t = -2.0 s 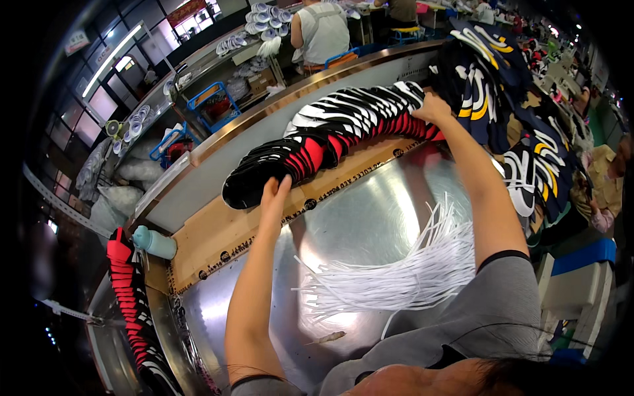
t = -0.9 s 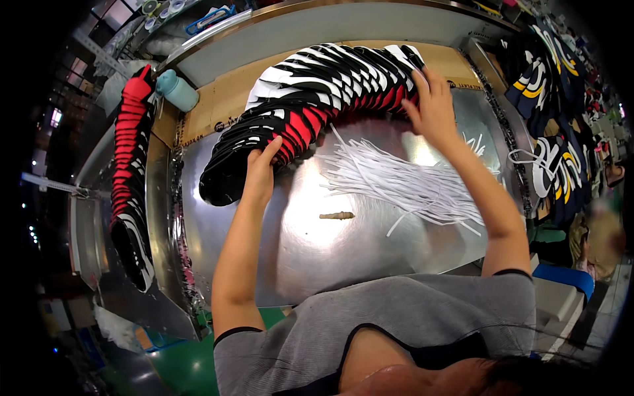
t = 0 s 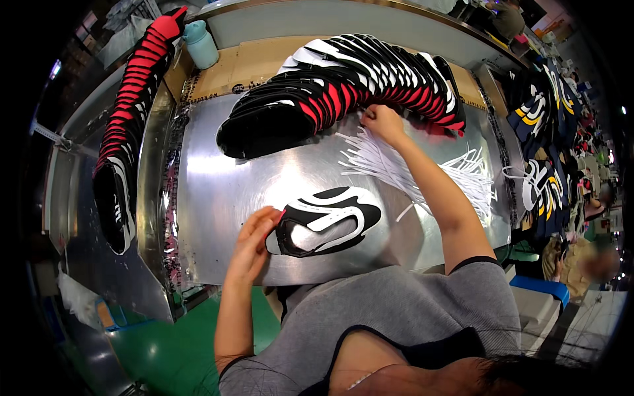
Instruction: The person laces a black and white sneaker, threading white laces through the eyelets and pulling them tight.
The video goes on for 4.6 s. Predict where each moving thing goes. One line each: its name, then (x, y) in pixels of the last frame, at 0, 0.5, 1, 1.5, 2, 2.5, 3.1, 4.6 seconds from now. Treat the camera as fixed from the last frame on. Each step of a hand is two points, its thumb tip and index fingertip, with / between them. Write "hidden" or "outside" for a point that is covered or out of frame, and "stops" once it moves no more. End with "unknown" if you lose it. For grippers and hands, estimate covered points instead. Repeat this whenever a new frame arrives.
black and white sneaker upper with red heel: (325, 223) (327, 216) (323, 212) (321, 202) (318, 212) (313, 215) (312, 227) (322, 210)
small lacing awl: hidden hidden (417, 214) (387, 201) (372, 217) (375, 219) hidden (409, 259)
white shoelace: hidden (371, 105) (390, 232) (360, 233) (363, 257) (354, 252) (355, 266) (357, 242)
left hand: (265, 220)/(273, 210) (325, 240)/(319, 219) (318, 221)/(303, 225) (326, 186)/(335, 197) (336, 214)/(338, 209) (332, 217)/(332, 209) (341, 223)/(336, 208) (326, 226)/(318, 213)
right hand: (362, 122)/(366, 118) (369, 117)/(374, 116) (393, 210)/(389, 215) (356, 201)/(352, 204) (345, 219)/(342, 223) (354, 221)/(355, 216) (340, 212)/(344, 208) (386, 263)/(389, 263)

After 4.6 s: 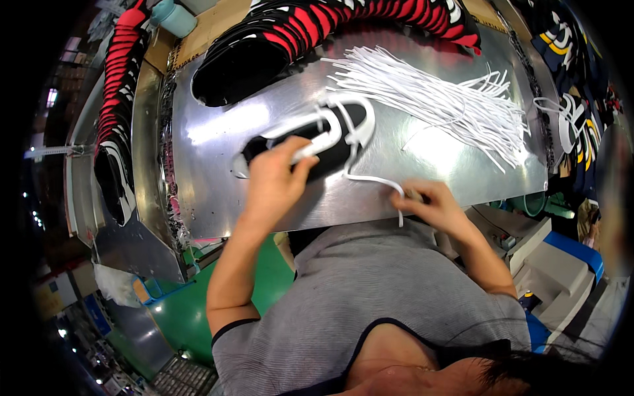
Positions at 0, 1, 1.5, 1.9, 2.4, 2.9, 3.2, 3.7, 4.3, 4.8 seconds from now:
black and white sneaker upper with red heel: (309, 141) (314, 144) (317, 142) (305, 148) (304, 150) (310, 145) (335, 143) (341, 136) (321, 144) (319, 144)
small lacing awl: (418, 198) (362, 157) (391, 138) (414, 122) (372, 122) (376, 128) (408, 124) (421, 126) (368, 135) (369, 148)
white shoelace: (359, 177) (348, 164) (344, 167) (349, 179) (346, 183) (336, 177) (256, 151) (367, 142) (366, 168) (363, 178)
left hand: (315, 158)/(306, 145) (331, 148)/(318, 155) (334, 160)/(332, 150) (318, 172)/(322, 166) (330, 163)/(331, 168) (300, 146)/(300, 145) (155, 169)/(153, 169) (325, 128)/(324, 124) (329, 123)/(336, 142) (337, 147)/(335, 146)
right hand: (394, 203)/(400, 203) (359, 159)/(361, 156) (348, 157)/(353, 154) (392, 135)/(400, 120) (343, 141)/(356, 117) (350, 135)/(360, 125) (386, 128)/(389, 117) (395, 130)/(398, 117) (347, 139)/(349, 122) (357, 152)/(362, 139)

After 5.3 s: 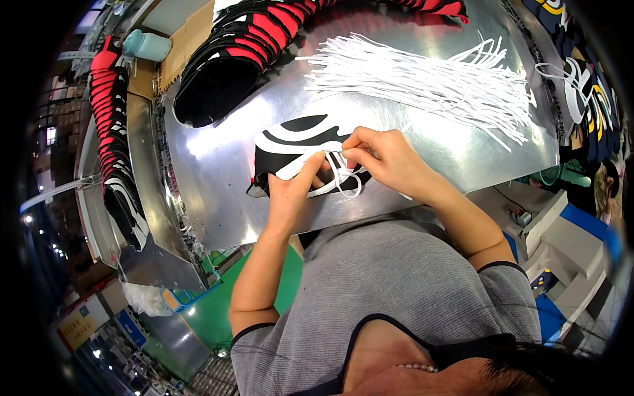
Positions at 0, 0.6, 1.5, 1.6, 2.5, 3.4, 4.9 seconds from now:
black and white sneaker upper with red heel: (305, 153) (302, 153) (307, 151) (306, 149) (316, 141) (308, 151) (305, 159)
small lacing awl: (361, 148) hidden hidden hidden (348, 160) (338, 150) hidden
white shoelace: (344, 176) (338, 183) (239, 169) (240, 169) (337, 139) (332, 167) (321, 166)
left hand: (320, 156)/(323, 158) (321, 158)/(329, 160) (163, 232)/(161, 238) (195, 222)/(187, 226) (329, 162)/(320, 152) (331, 177)/(325, 179) (311, 164)/(300, 143)
right hand: (350, 152)/(350, 155) (330, 147)/(331, 133) (327, 106)/(330, 96) (326, 104)/(328, 95) (348, 163)/(351, 150) (332, 160)/(324, 150) (322, 156)/(324, 145)

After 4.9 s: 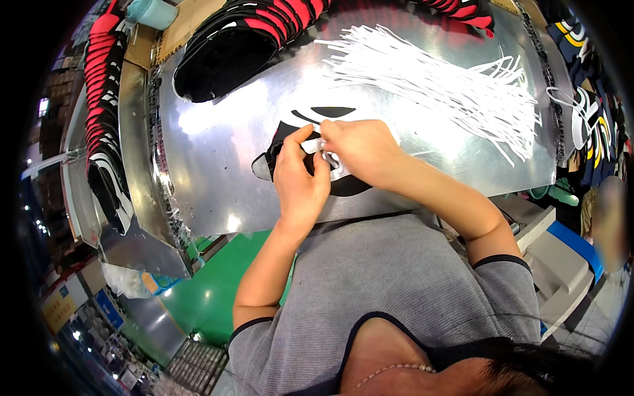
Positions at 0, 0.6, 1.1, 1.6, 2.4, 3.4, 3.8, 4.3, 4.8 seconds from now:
black and white sneaker upper with red heel: (315, 148) (324, 134) (318, 116) (318, 116) (313, 117) (317, 124) (307, 134) (314, 143) (308, 149)
small lacing awl: hidden (369, 138) (393, 222) (375, 176) (372, 116) (385, 135) (344, 119) (355, 115) (350, 126)
white shoelace: (331, 158) (340, 132) (342, 123) (350, 132) (343, 112) (347, 145) (343, 159) (335, 143) (337, 155)
left hand: (320, 155)/(311, 132) (304, 141)/(300, 119) (334, 135)/(325, 127) (329, 138)/(329, 124) (343, 134)/(329, 125) (333, 158)/(334, 158) (332, 161)/(333, 160) (325, 143)/(293, 115) (330, 142)/(311, 125)
right hand: (334, 148)/(338, 137) (365, 141)/(369, 129) (385, 220)/(384, 214) (361, 180)/(358, 175) (357, 114)/(361, 105) (374, 152)/(363, 135) (336, 126)/(329, 112) (335, 126)/(334, 116) (336, 133)/(335, 121)

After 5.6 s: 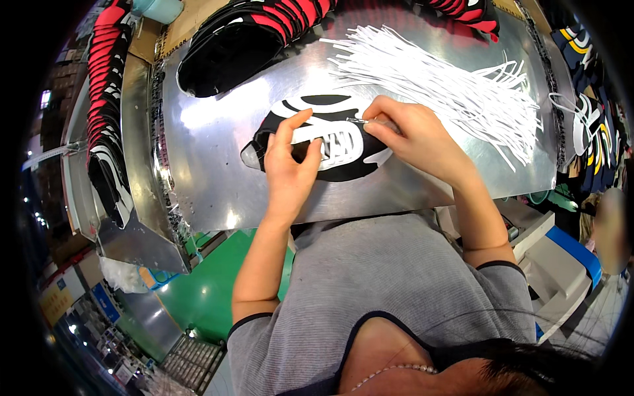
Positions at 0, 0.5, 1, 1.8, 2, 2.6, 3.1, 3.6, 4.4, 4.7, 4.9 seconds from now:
black and white sneaker upper with red heel: (319, 139) (319, 133) (320, 132) (318, 124) (314, 123) (315, 121) (315, 122) (317, 125) (303, 157) (149, 140) (154, 106)
small lacing awl: (376, 123) (363, 120) (352, 133) (354, 165) (356, 168) (350, 140) (358, 150) (354, 137) (347, 118) (429, 126) (442, 122)
white shoelace: (338, 146) (339, 135) (333, 138) (331, 122) (327, 121) (331, 120) (332, 115) (329, 118) (317, 140) (193, 111) (152, 106)
left hand: (320, 141)/(311, 113) (322, 142)/(311, 109) (320, 127)/(316, 105) (328, 170)/(313, 135) (322, 159)/(312, 133) (322, 154)/(317, 134) (328, 145)/(315, 133) (334, 157)/(331, 141) (271, 186)/(274, 166) (160, 130)/(152, 124) (180, 84)/(167, 80)
right hand: (364, 128)/(364, 118) (346, 125)/(342, 113) (341, 144)/(336, 136) (344, 168)/(324, 144) (344, 177)/(324, 136) (330, 145)/(332, 147) (348, 151)/(353, 146) (337, 144)/(345, 140) (339, 126)/(337, 119) (432, 131)/(426, 112) (442, 129)/(442, 122)

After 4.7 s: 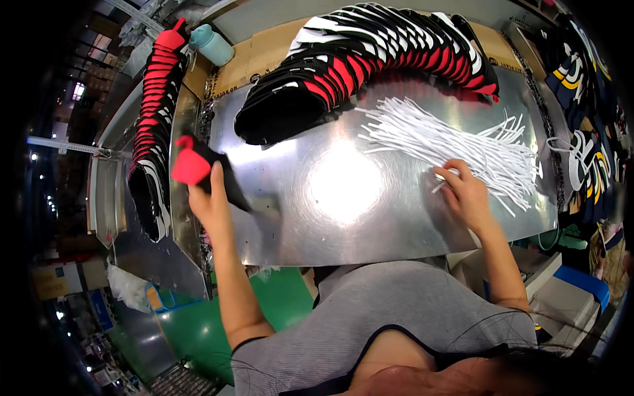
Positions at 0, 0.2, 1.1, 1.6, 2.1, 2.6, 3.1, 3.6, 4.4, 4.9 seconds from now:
black and white sneaker upper with red heel: (206, 170) (202, 142) (211, 140) stops
black and white sneaker upper with red heel: hidden hidden (317, 189) (331, 182) (327, 186) (328, 181) (326, 184) (324, 189) (323, 188) (320, 177)
small lacing awl: (441, 184) (452, 180) hidden hidden (384, 194) (365, 182) (370, 187) (380, 188) (383, 157) (369, 184)
white shoelace: (243, 155) (200, 141) (210, 143) stops
white shoelace: hidden hidden (493, 222) (557, 258) (383, 233) (369, 222) (378, 228) (365, 226) (351, 233) (368, 219)
left hand: (216, 164)/(208, 158) (228, 127)/(216, 121) (380, 223)/(380, 202) (405, 151)/(412, 140) (314, 185)/(304, 181) (331, 178)/(351, 180) (344, 184)/(346, 178) (345, 189)/(344, 181) (324, 179)/(326, 179) (333, 200)/(327, 193)
right hand: (443, 188)/(438, 173) (452, 186)/(452, 180) (543, 180)/(533, 169) unknown

